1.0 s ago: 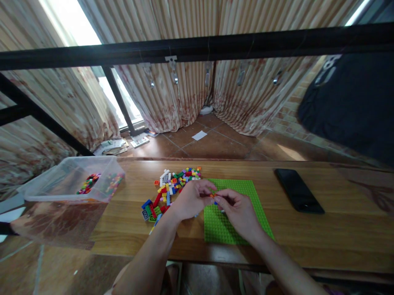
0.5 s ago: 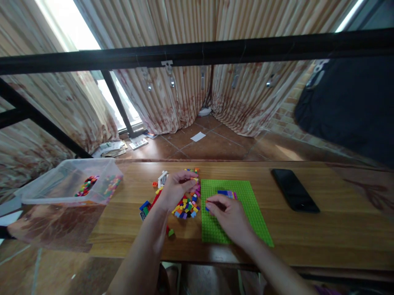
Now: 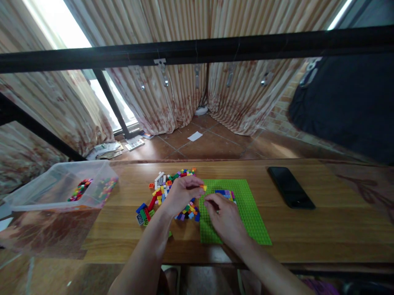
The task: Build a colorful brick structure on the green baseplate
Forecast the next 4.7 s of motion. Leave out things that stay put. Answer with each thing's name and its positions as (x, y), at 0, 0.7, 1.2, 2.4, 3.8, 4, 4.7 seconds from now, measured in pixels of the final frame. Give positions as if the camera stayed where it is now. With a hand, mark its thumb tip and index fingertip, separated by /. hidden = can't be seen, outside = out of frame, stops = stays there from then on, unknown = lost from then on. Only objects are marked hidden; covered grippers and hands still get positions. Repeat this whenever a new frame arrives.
small yellow brick: (204, 188) hidden hidden (235, 188) (230, 188) (230, 189) (230, 192)
small orange brick: (201, 187) (219, 193) (220, 190) hidden hidden hidden hidden
left hand: (208, 191)/(205, 185) (227, 197)/(224, 195) (228, 192)/(223, 191) (211, 188)/(208, 186) (212, 191)/(210, 189) (214, 194)/(214, 191) (217, 200)/(223, 195)
right hand: (206, 202)/(203, 203) (220, 193)/(220, 198) (224, 190)/(223, 196) (236, 190)/(233, 188) (232, 191)/(226, 183) (232, 191)/(226, 183) (231, 190)/(223, 186)

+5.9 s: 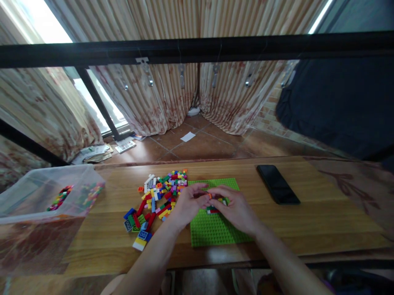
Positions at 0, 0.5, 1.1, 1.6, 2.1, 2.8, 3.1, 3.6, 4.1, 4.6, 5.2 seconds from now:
small orange brick: (210, 196) (217, 196) (226, 197) (224, 197) stops
left hand: (214, 198)/(210, 188) (213, 196)/(211, 187) (205, 197)/(207, 191) stops
right hand: (211, 200)/(206, 195) (218, 199)/(215, 196) (225, 199)/(224, 199) (225, 197)/(225, 199) (223, 197)/(225, 200) (222, 197)/(222, 201) (223, 198)/(221, 197) (224, 197)/(221, 198) (221, 195)/(222, 199) (228, 192)/(225, 194) (224, 195)/(219, 196)

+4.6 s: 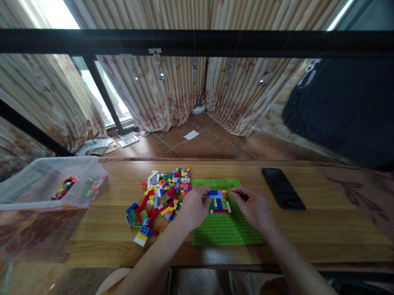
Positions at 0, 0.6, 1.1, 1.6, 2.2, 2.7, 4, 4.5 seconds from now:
small blue brick: hidden hidden hidden hidden hidden hidden (219, 193) (232, 189)
left hand: (209, 199)/(213, 193) (208, 199)/(214, 194) (209, 201)/(214, 196) (186, 182)/(191, 178) (172, 197)/(178, 199) (187, 200)/(183, 202) (217, 199)/(223, 192) (214, 196)/(218, 189)
right hand: (232, 193)/(229, 194) (228, 195)/(223, 197) (227, 196)/(222, 200) (237, 188)/(234, 187) (217, 202)/(211, 200) (222, 198)/(217, 196) (221, 197)/(217, 195) (233, 190)/(229, 186)

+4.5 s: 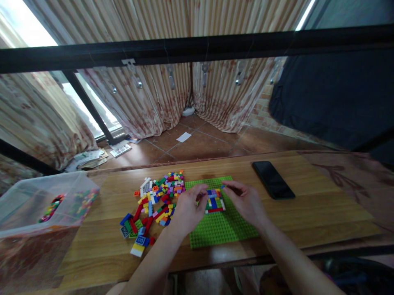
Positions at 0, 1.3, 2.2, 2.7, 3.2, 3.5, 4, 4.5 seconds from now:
left hand: (207, 197)/(210, 189) (201, 199)/(205, 194) (201, 200)/(205, 194) (202, 200)/(205, 194) (202, 200)/(205, 194) (202, 200)/(205, 194) (201, 200)/(205, 194) (202, 200)/(205, 197)
right hand: (225, 188)/(220, 185) (225, 192)/(221, 191) (224, 193)/(219, 192) (221, 193)/(218, 194) (220, 194)/(219, 192) (219, 194)/(219, 192) (224, 192)/(219, 187) (222, 191)/(218, 186)

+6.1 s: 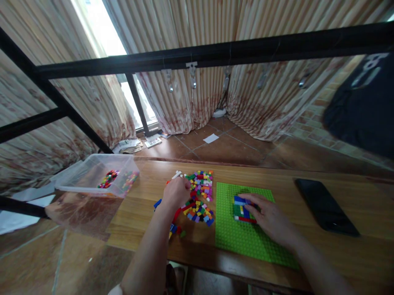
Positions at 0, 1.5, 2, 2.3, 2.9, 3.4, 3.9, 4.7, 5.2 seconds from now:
red brick: hidden (249, 200) (263, 196) (263, 196) (258, 203) (258, 194) (261, 194) (253, 192) (260, 191)
left hand: (187, 192)/(191, 192) (235, 200)/(235, 205) (234, 204)/(235, 204) (234, 204)/(235, 205) (233, 204)/(236, 205) (227, 197)/(231, 197) (238, 193)/(241, 188) (228, 189)/(233, 185) (235, 191)/(237, 187)
right hand: (245, 205)/(237, 198) (250, 203)/(246, 198) (264, 201)/(260, 195) (265, 201)/(262, 198) (263, 207)/(256, 203) (263, 199)/(257, 195) (266, 200)/(260, 195) (255, 197)/(255, 192) (268, 197)/(262, 193)

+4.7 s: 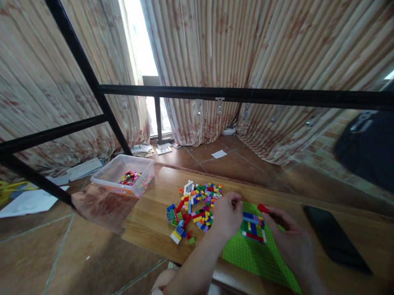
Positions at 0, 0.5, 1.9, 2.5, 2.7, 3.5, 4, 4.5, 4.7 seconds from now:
red brick: (263, 209) (271, 209) (219, 212) (218, 209) (220, 212) hidden hidden hidden hidden
gray brick: hidden hidden hidden (167, 207) (210, 206) (272, 218) (263, 218) (249, 223) (248, 224)
left hand: (239, 203)/(244, 200) (246, 205)/(248, 202) (169, 220)/(169, 217) (175, 210)/(174, 212) (214, 211)/(214, 209) (240, 211)/(243, 207) (240, 216)/(244, 213) (241, 221)/(245, 215) (242, 221)/(245, 214)
right hand: (265, 214)/(265, 210) (277, 215)/(271, 211) (221, 216)/(219, 213) (220, 212)/(216, 209) (228, 211)/(218, 215) (273, 219)/(269, 214) (264, 223)/(259, 216) (248, 229)/(254, 232) (246, 232)/(253, 236)

